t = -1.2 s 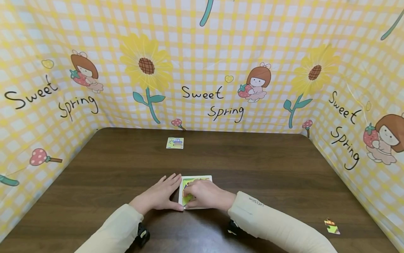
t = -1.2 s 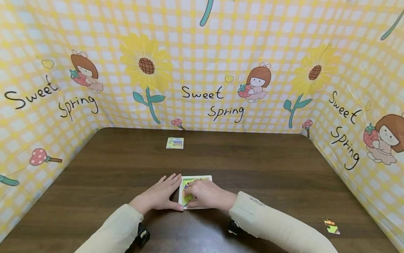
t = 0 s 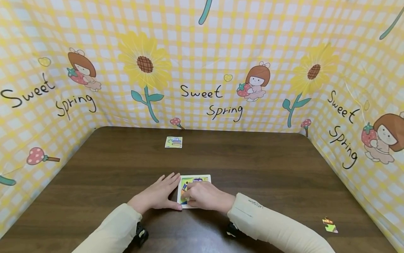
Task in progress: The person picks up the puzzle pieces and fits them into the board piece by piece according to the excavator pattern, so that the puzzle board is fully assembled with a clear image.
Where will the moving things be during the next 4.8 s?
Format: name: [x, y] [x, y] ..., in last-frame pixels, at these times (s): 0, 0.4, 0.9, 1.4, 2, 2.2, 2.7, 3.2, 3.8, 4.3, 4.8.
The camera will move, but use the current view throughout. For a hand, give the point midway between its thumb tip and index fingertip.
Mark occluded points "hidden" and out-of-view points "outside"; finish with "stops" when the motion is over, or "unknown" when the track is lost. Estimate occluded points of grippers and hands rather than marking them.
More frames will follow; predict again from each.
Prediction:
lime green puzzle piece with tabs: hidden hidden hidden [280, 221] [284, 221] [286, 222] [281, 218] [252, 198] [217, 196] [196, 199] [195, 199]
right hand: [181, 200] [181, 201] [184, 196] [228, 188] [276, 218] [280, 222] [275, 217] [249, 200] [215, 196] [196, 198] [193, 199]

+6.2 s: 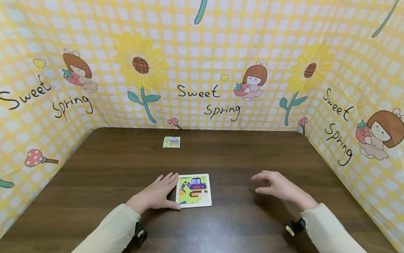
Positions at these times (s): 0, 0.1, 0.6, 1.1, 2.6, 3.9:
green puzzle piece with orange track and dark corner: [327, 225] [327, 225] [327, 225] [326, 222] [251, 185] [203, 199]
right hand: [246, 184] [255, 185] [297, 202] [316, 218] [243, 184] [194, 200]

